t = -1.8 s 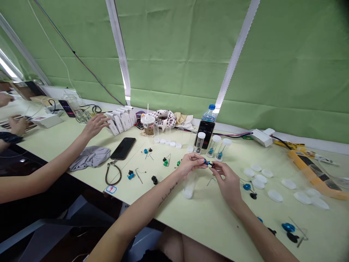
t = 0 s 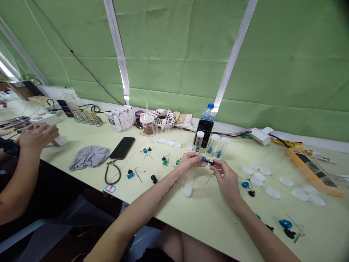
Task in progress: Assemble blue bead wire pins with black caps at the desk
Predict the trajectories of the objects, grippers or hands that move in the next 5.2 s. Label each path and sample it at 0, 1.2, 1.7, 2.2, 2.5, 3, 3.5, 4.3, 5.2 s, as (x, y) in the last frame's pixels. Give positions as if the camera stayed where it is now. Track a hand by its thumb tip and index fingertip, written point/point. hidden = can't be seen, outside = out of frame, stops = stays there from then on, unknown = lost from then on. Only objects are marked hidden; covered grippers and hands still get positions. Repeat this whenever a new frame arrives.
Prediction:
right hand: (213, 166)/(213, 162) (213, 166)/(213, 163) (213, 167)/(212, 164) (212, 166)/(211, 162) (212, 166)/(212, 163) (212, 166)/(212, 165) (212, 166)/(210, 166) (216, 163)/(218, 156) unknown

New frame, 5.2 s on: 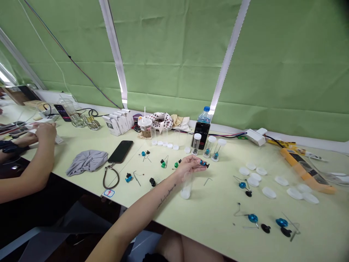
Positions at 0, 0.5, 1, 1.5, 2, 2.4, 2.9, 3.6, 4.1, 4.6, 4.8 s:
blue bead wire pin with black cap: (204, 164) (204, 163) (203, 162) (205, 164) (209, 169) stops
left hand: (200, 161)/(200, 161) (200, 160)/(199, 161) (199, 160)/(199, 160) (203, 162)/(201, 162) (206, 165)/(205, 165) (206, 168)/(205, 167) stops

